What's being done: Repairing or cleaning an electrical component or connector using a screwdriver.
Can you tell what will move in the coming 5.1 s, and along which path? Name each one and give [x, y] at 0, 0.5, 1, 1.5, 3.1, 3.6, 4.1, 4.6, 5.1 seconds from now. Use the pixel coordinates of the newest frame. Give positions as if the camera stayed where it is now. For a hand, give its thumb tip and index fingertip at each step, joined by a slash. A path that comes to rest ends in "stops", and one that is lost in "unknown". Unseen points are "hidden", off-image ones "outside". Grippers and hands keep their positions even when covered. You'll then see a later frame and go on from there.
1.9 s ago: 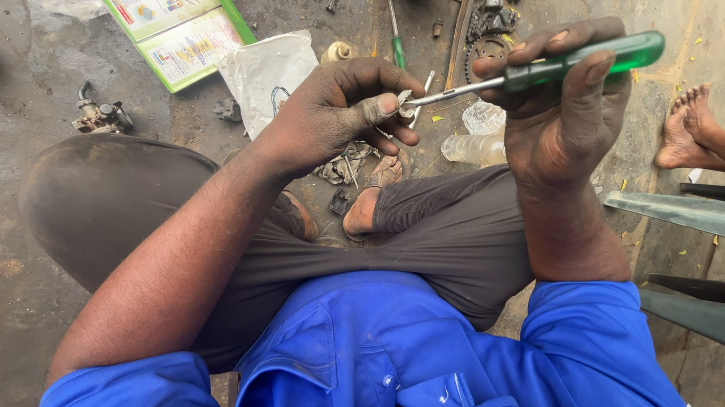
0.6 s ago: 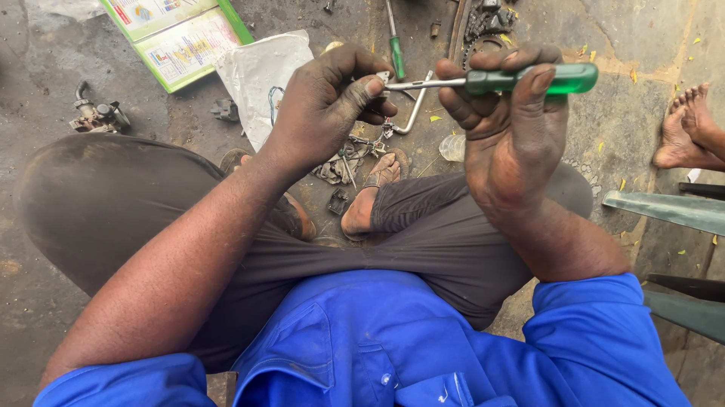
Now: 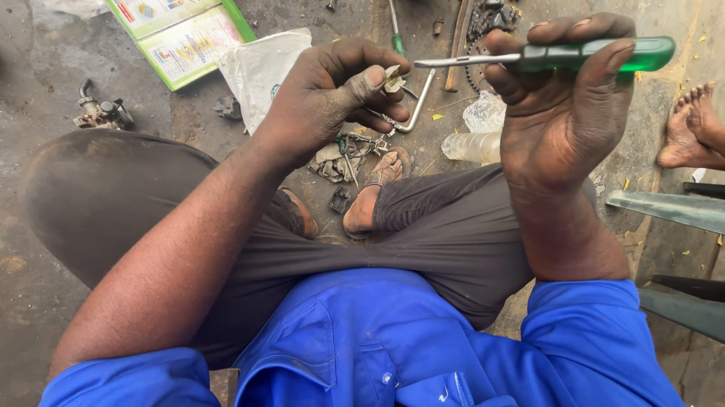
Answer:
large green-handled screwdriver: [544, 58] [535, 105] [450, 118] [456, 130] [464, 117] [367, 104] [439, 72] [464, 98] [579, 102]
small off-white electrical connector: [393, 79] [389, 71] [404, 89] [409, 103] [415, 100] [412, 100] [410, 99] [407, 98] [402, 103]
left hand: [381, 74]/[401, 68] [376, 68]/[392, 61] [396, 92]/[395, 89] [414, 120]/[410, 85] [404, 105]/[404, 85] unknown
right hand: [619, 61]/[571, 58] [559, 68]/[545, 62] [400, 105]/[428, 84] [418, 105]/[430, 100] [427, 120]/[424, 120] [353, 115]/[363, 111] [406, 81]/[406, 72] [421, 107]/[427, 90] [632, 107]/[586, 65]

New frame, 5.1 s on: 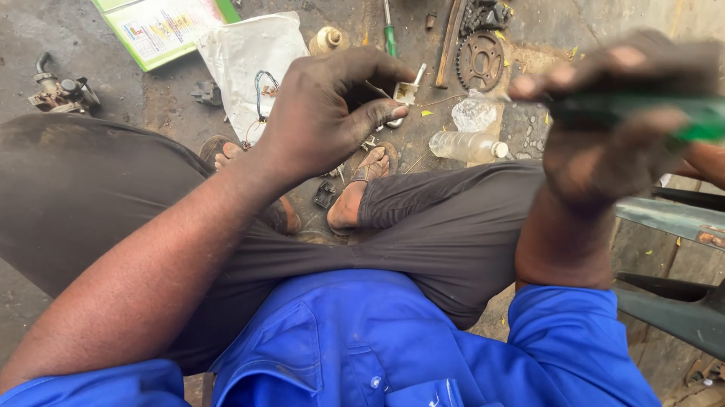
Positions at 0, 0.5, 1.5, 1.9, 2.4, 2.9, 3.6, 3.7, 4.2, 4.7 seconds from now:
large green-handled screwdriver: [595, 111] [555, 159] [532, 151] [528, 152] [575, 148] [542, 142] [546, 115] [543, 106] [548, 145] [446, 162]
small off-white electrical connector: [404, 94] [409, 100] [411, 115] [411, 116] [412, 115] [414, 118] [410, 116] [410, 118] [411, 136] [412, 135]
left hand: [401, 109]/[406, 77] [407, 116]/[408, 88] [412, 134]/[414, 101] [413, 134]/[416, 100] [409, 133]/[417, 98] [414, 135]/[412, 102] [408, 135]/[407, 104] [407, 139]/[406, 105] [402, 150]/[415, 121] [400, 164]/[406, 140]
right hand: [651, 122]/[605, 71] [608, 216]/[589, 148] [565, 208]/[546, 149] [562, 211]/[543, 152] [624, 201]/[597, 141] [593, 182]/[579, 127] [635, 126]/[588, 103] [651, 107]/[590, 98] [489, 153]/[493, 121] [414, 156]/[402, 132]

